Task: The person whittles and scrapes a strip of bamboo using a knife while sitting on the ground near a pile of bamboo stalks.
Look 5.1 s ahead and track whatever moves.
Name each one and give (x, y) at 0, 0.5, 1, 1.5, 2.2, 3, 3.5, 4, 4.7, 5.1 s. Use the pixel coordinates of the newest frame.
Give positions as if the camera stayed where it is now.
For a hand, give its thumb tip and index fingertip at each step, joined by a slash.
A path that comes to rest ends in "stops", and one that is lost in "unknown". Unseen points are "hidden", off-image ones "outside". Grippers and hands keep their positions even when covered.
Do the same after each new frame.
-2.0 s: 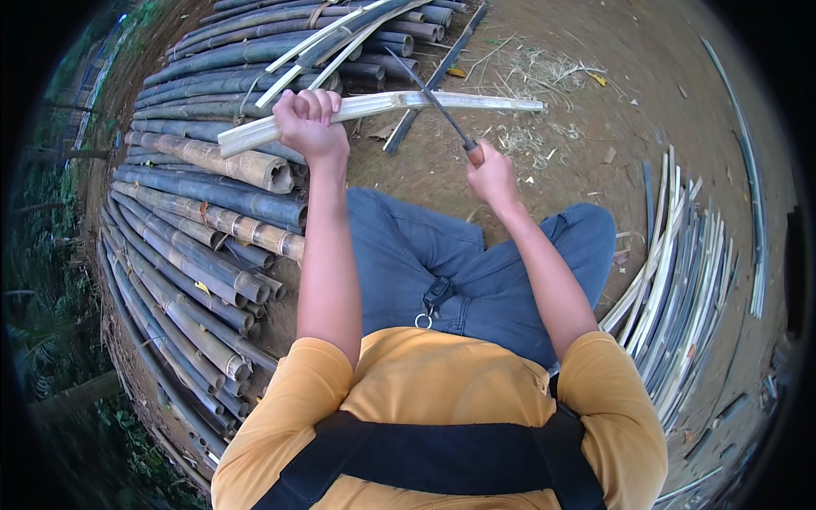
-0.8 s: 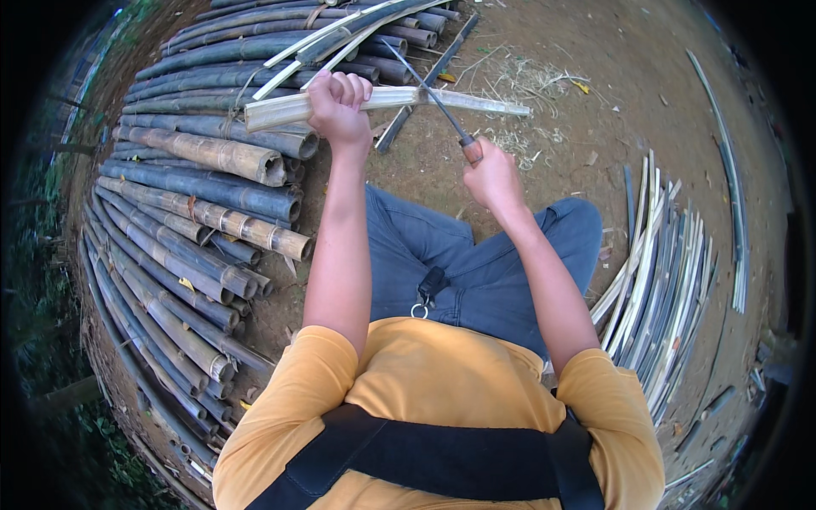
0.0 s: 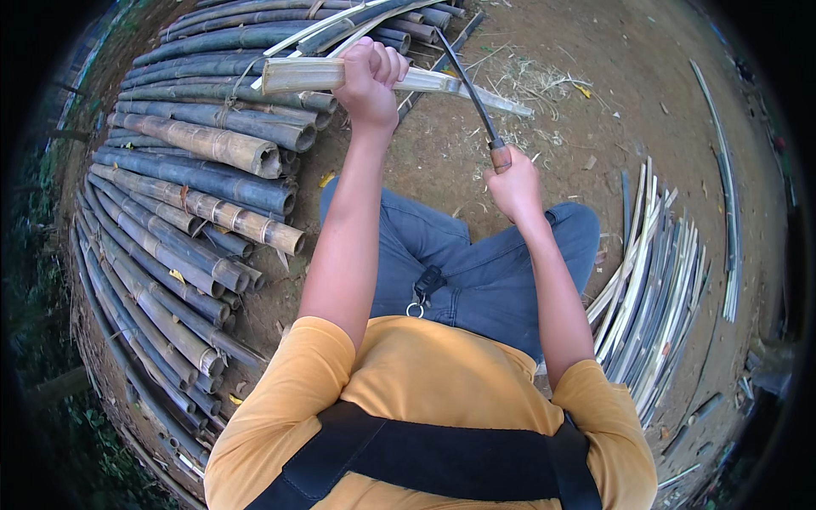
flat bamboo strip: (411, 79) (414, 80) (418, 82) (420, 80) (430, 80) (419, 80) (412, 71) (411, 71) (413, 72) (411, 83)
long knife with wooden handle: (473, 97) (465, 91) (469, 94) (474, 98) (522, 127) (501, 119) (505, 117) (506, 118) (458, 100) (459, 110)
right hand: (493, 169)/(501, 166) (490, 160)/(492, 152) (493, 157)/(496, 155) (488, 167)/(496, 163) (525, 152)/(526, 158) (492, 160)/(498, 158) (501, 153)/(505, 151) (496, 154)/(501, 153) (461, 151)/(470, 144) (464, 168)/(473, 163)

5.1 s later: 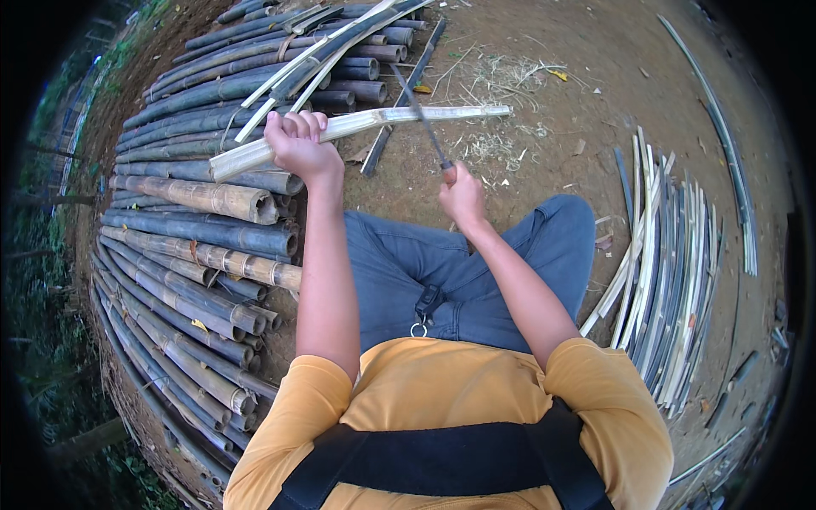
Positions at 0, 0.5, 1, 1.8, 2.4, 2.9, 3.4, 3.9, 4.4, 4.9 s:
flat bamboo strip: (362, 120) (363, 124) (363, 121) (365, 118) (371, 128) (384, 129) (372, 127) (375, 130) (378, 114) (392, 105)
long knife with wooden handle: (427, 127) (457, 128) (473, 131) (416, 115) (421, 120) (451, 122) (411, 117) (446, 123) (428, 111) (470, 117)
left hand: (268, 115)/(289, 141) (281, 109)/(304, 137) (288, 105)/(306, 137) (294, 99)/(309, 131) (310, 106)/(324, 139) (332, 108)/(339, 143) (312, 106)/(324, 140) (314, 112)/(325, 145) (319, 90)/(326, 126) (329, 77)/(337, 114)
right hand: (444, 184)/(452, 176) (470, 175)/(475, 171) (483, 175)/(489, 171) (453, 181)/(455, 173) (454, 189)/(461, 182) (474, 186)/(480, 180) (452, 179)/(455, 172) (466, 180)/(471, 175) (458, 181)/(464, 173) (476, 167)/(481, 166)

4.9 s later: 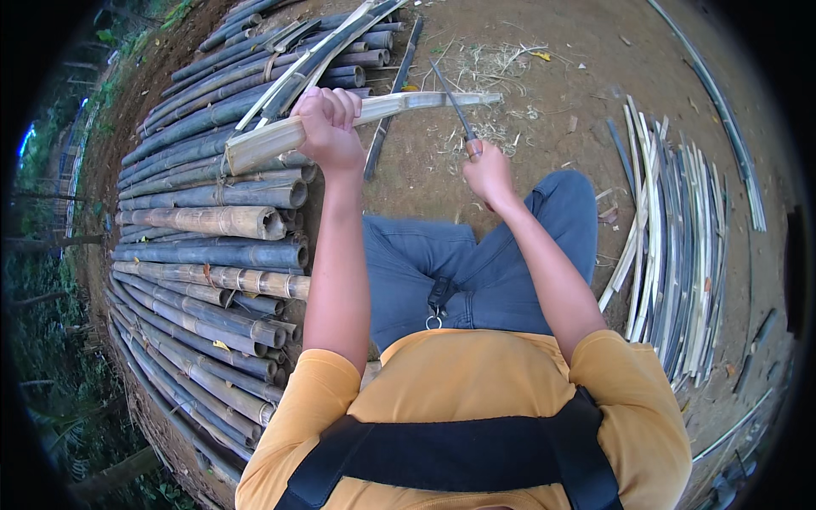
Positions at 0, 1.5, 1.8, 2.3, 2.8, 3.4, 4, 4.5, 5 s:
flat bamboo strip: (375, 108) (368, 117) (365, 113) (369, 123) (379, 136) (365, 146) (373, 147) (368, 145) (351, 138)
long knife with wooden handle: (456, 110) (482, 124) (482, 123) (473, 116) (461, 119) (440, 122) (427, 126) (456, 121) (423, 120)
left hand: (311, 91)/(325, 125) (301, 106)/(316, 139) (292, 104)/(307, 137) (300, 117)/(318, 146) (322, 133)/(336, 163) (323, 136)/(341, 168) (324, 139)/(339, 169) (315, 142)/(330, 170) (289, 141)/(305, 164)
right hand: (470, 158)/(475, 156) (482, 151)/(486, 152) (484, 147)/(487, 150) (480, 143)/(481, 142) (493, 171)/(500, 167) (484, 177)/(487, 169) (478, 180)/(482, 171) (491, 169)/(493, 163) (470, 163)/(474, 160)

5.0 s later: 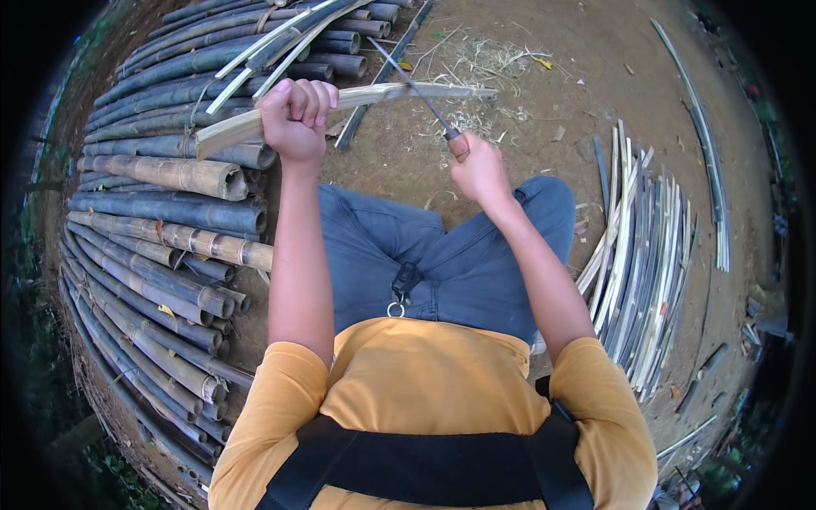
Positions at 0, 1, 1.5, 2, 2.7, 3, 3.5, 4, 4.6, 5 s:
flat bamboo strip: (352, 97) (384, 86) (388, 78) (375, 81) (363, 92) (355, 96) (351, 98) (358, 105) stops
long knife with wooden handle: (422, 97) (463, 106) (452, 94) (440, 93) (485, 113) (428, 106) (453, 112) (469, 120) (439, 108) (462, 104)
left hand: (282, 86)/(293, 117) (277, 74)/(289, 104) (263, 67)/(279, 93) (274, 69)/(288, 97) (292, 82)/(309, 107) (291, 84)/(308, 108) (295, 87)/(310, 111) (302, 95)/(316, 118) (298, 101)/(310, 123) (303, 91)/(315, 114)
right hand: (461, 150)/(465, 148) (477, 142)/(478, 144) (473, 135)/(475, 135) (470, 137)/(475, 134) (484, 143)/(488, 141) (460, 164)/(466, 159) (475, 165)/(481, 162) (492, 173)/(500, 171) (483, 160)/(488, 161) (490, 150)/(492, 152)

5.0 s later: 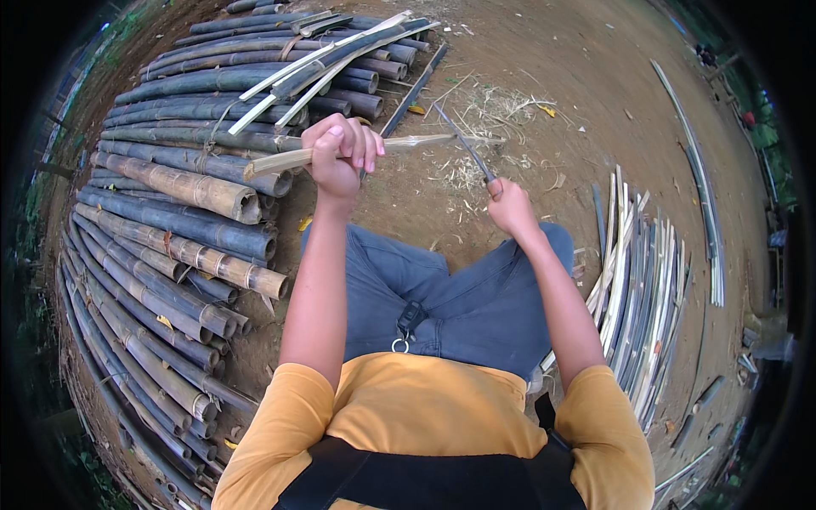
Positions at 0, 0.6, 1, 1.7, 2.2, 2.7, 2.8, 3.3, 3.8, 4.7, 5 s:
flat bamboo strip: (386, 144) (384, 139) (392, 134) (394, 130) (391, 127) (381, 129) stops
long knife with wooden handle: (469, 152) (464, 147) (468, 146) (483, 139) (477, 150) (453, 146) (447, 142) (442, 145) (444, 143) (452, 143) (483, 157)
left hand: (335, 129)/(343, 153) (308, 126)/(320, 150) (312, 114)/(321, 140) (315, 103)/(324, 130) (295, 111)/(306, 134) (281, 112)/(294, 134) (281, 109)/(294, 130) (282, 111)/(294, 131) (281, 109)/(292, 130) (279, 112)/(290, 131) (275, 112)/(288, 131)
right hand: (493, 196)/(495, 197) (486, 184)/(488, 185) (483, 182)/(485, 182) (481, 181)/(484, 181) (480, 179)/(481, 183) (467, 183)/(469, 182) (465, 182)/(468, 180) (462, 184)/(464, 179) (465, 182)/(468, 179) (465, 179)/(467, 180) (478, 186)/(481, 186)

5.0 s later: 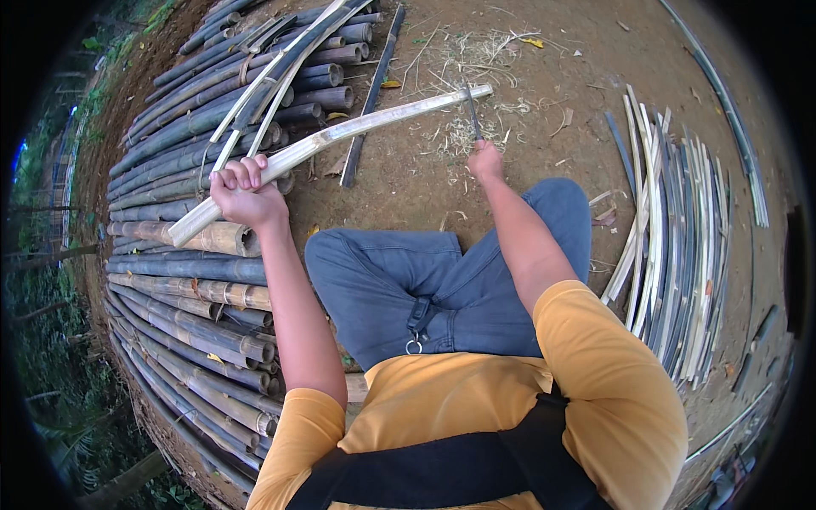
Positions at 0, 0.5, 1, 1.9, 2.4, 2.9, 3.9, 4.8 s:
flat bamboo strip: (326, 136) (322, 138) (308, 146) (311, 150) (326, 139) (335, 141) (308, 154) (300, 154)
long knife with wooden handle: (473, 115) (477, 120) (457, 93) (460, 89) (491, 88) (425, 112) (389, 138) (406, 131)
left hand: (214, 172)/(231, 185) (213, 171)/(230, 184) (235, 154)/(236, 163) (260, 123)/(288, 143) (256, 116)/(283, 145) (256, 116)/(291, 142) (234, 156)/(256, 175) (233, 150)/(256, 169)
right hand: (476, 148)/(481, 147) (479, 147)/(482, 150) (467, 139)/(478, 141) (502, 137)/(515, 142) (509, 136)/(516, 143) (462, 169)/(475, 168) (436, 181)/(447, 174) (449, 172)/(461, 167)

